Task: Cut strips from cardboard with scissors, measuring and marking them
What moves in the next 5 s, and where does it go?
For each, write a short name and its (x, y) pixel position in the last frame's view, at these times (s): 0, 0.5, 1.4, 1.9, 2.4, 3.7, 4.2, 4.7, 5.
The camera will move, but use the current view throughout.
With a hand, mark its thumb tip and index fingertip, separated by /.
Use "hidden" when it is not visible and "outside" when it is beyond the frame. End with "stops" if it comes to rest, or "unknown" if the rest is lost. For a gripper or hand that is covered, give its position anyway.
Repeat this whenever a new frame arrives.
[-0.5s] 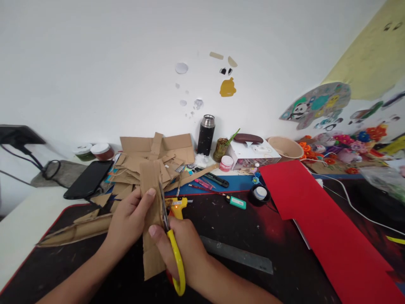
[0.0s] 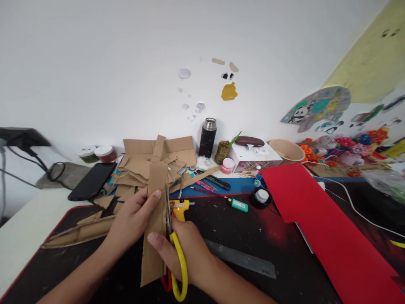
brown cardboard strip: (156, 221) (156, 222) (155, 222) (105, 183) (158, 205) (132, 179) (123, 179) (114, 179) (121, 183)
scissors with red and yellow handles: (172, 242) (171, 242) (171, 241) (166, 242) (198, 206) (176, 228) (151, 263) (153, 257) (154, 256)
left hand: (165, 190)/(160, 203) (167, 190)/(158, 205) (166, 190)/(158, 203) (110, 160)/(112, 165) (156, 205)/(156, 205) (117, 162)/(122, 177) unknown
right hand: (146, 238)/(152, 237) (137, 250)/(150, 235) (145, 236)/(148, 232) (136, 246)/(148, 246) (187, 191)/(185, 200) (162, 218)/(159, 226) outside/(131, 264) (126, 276)/(137, 258) (127, 275)/(135, 258)

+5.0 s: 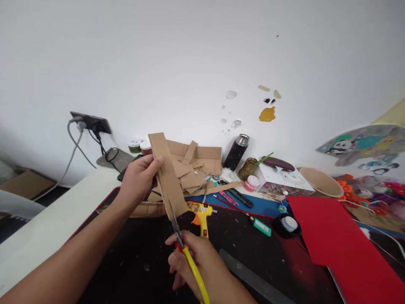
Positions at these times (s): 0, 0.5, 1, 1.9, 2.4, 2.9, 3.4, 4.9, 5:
right hand: (168, 255)/(164, 246) (166, 255)/(164, 245) (164, 255)/(164, 249) (162, 251)/(171, 256) (167, 247)/(175, 256) (155, 270)/(168, 251) (154, 280)/(167, 252) (161, 257)/(171, 260) (155, 269)/(170, 260)

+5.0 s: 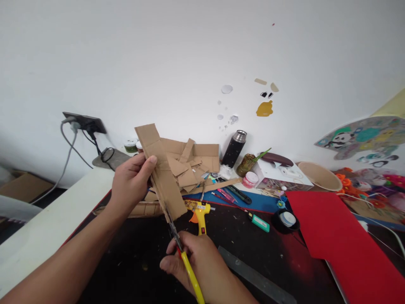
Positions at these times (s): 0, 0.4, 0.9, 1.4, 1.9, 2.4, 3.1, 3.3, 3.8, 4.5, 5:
brown cardboard strip: (161, 172) (162, 175) (162, 175) (166, 177) (166, 177) (166, 178) (168, 180) (169, 180) (160, 174) (158, 172) (163, 175)
scissors with red and yellow handles: (182, 250) (178, 257) (180, 255) (183, 251) (184, 250) (185, 252) (181, 253) (179, 255) (176, 249) (170, 232) (174, 232)
left hand: (155, 157)/(156, 170) (157, 158)/(158, 170) (159, 160)/(161, 170) (162, 162)/(163, 172) (161, 162)/(162, 174) (162, 162)/(162, 174) (164, 163)/(166, 173) (168, 164)/(166, 175) (157, 157)/(158, 166) (154, 154)/(156, 166) (158, 157)/(157, 172)
right hand: (152, 268)/(168, 259) outside/(161, 259) (145, 294)/(161, 257) (151, 266)/(164, 252) (160, 252)/(169, 258) (166, 248)/(173, 257) (146, 283)/(164, 258) outside/(163, 258) (142, 300)/(158, 252) (141, 244)/(151, 238) (152, 230)/(160, 245)

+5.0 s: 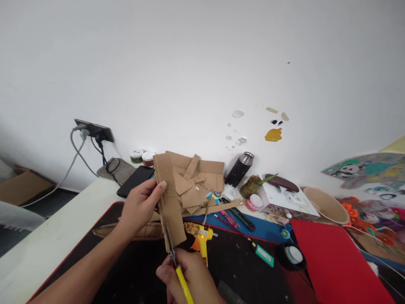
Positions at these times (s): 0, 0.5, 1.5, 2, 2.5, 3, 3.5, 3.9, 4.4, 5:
scissors with red and yellow handles: (177, 265) (177, 267) (177, 271) (177, 273) (176, 274) (178, 270) (177, 271) (179, 272) stops
left hand: (167, 182)/(164, 195) (170, 184)/(168, 192) (174, 185)/(171, 193) (175, 186)/(171, 198) (175, 187)/(167, 202) (169, 186)/(167, 196) (169, 186)/(167, 195) (172, 187)/(167, 198) stops
right hand: (155, 265)/(160, 277) (159, 264)/(162, 274) (158, 269)/(164, 280) (143, 298)/(159, 284) outside/(155, 274) (146, 303)/(160, 268) outside/(157, 270) outside/(158, 270) (161, 279)/(161, 270) (160, 267)/(167, 277)

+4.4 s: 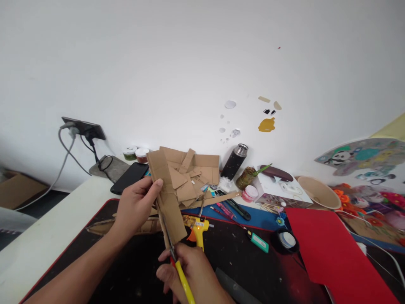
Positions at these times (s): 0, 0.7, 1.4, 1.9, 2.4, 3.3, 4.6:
brown cardboard strip: (166, 197) (166, 197) (166, 197) hidden hidden (200, 210) (192, 226)
scissors with red and yellow handles: (176, 261) (177, 261) (176, 261) (159, 282) (205, 238) (212, 236) (209, 244)
right hand: (155, 269)/(157, 262) (155, 259)/(163, 268) (153, 268)/(160, 270) (141, 302)/(148, 300) (195, 223)/(186, 229) (197, 222)/(195, 226) (197, 234)/(185, 231)

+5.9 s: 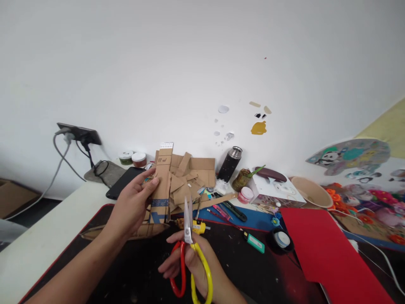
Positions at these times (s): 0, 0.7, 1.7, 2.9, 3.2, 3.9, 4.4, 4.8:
brown cardboard strip: (162, 183) (159, 185) (175, 203) (177, 203) (177, 203) (173, 196) (175, 201) (180, 207)
scissors with red and yellow handles: (190, 249) (180, 255) (189, 252) hidden (191, 250) (197, 246) (216, 227) (218, 225)
left hand: (163, 177)/(159, 170) (162, 179)/(154, 181) (184, 203)/(172, 196) (185, 201)/(173, 200) (186, 202)/(173, 201) (180, 192)/(171, 191) (184, 200)/(174, 192) (189, 205)/(177, 200)
right hand: (189, 250)/(170, 242) (162, 270)/(160, 253) (172, 247)/(166, 251) unknown

